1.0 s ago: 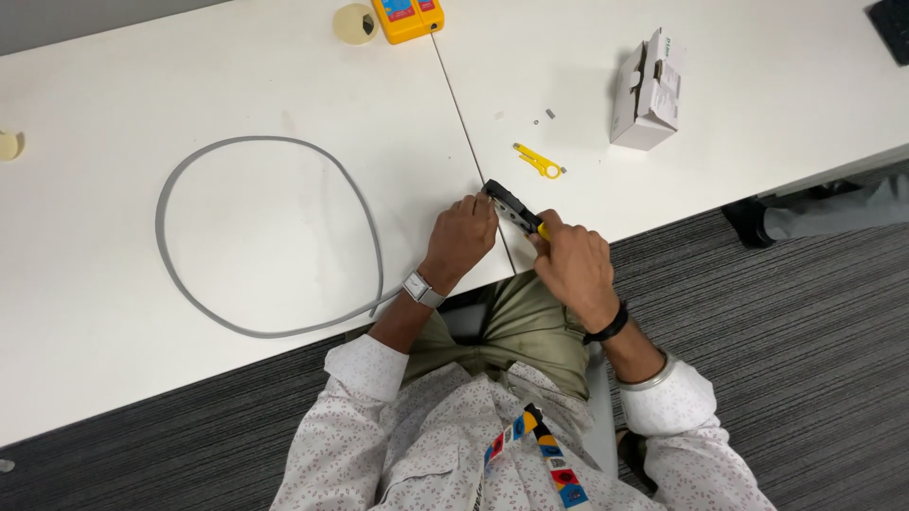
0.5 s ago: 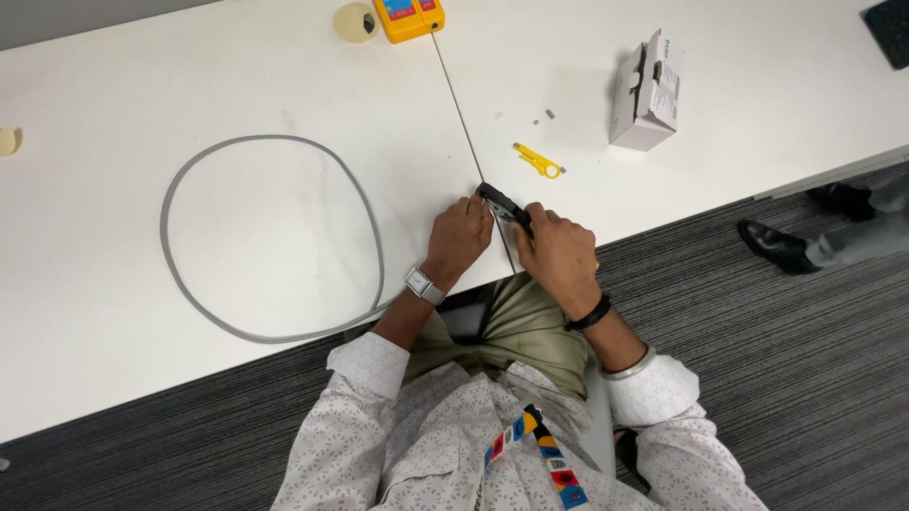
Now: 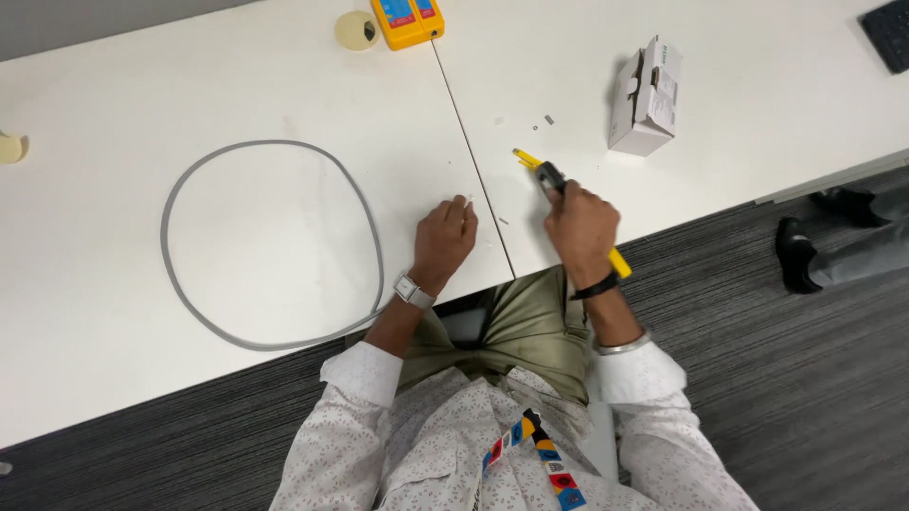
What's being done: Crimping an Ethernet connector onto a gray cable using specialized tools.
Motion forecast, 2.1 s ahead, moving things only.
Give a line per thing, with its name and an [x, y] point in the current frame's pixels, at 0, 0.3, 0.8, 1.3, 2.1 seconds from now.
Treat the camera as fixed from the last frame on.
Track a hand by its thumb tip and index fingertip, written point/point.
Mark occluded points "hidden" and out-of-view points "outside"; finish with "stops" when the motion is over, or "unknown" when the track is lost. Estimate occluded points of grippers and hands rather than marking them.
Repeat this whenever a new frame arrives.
black and yellow crimping tool: [574, 209] [587, 195] [616, 172] stops
left hand: [477, 208]/[471, 201] [475, 196]/[471, 190] [489, 209]/[496, 207] [493, 221]/[502, 215] [477, 209]/[484, 203]
right hand: [555, 190]/[566, 203] [567, 176]/[581, 185] [604, 145]/[612, 145] [503, 212]/[498, 199] [489, 217]/[483, 194]

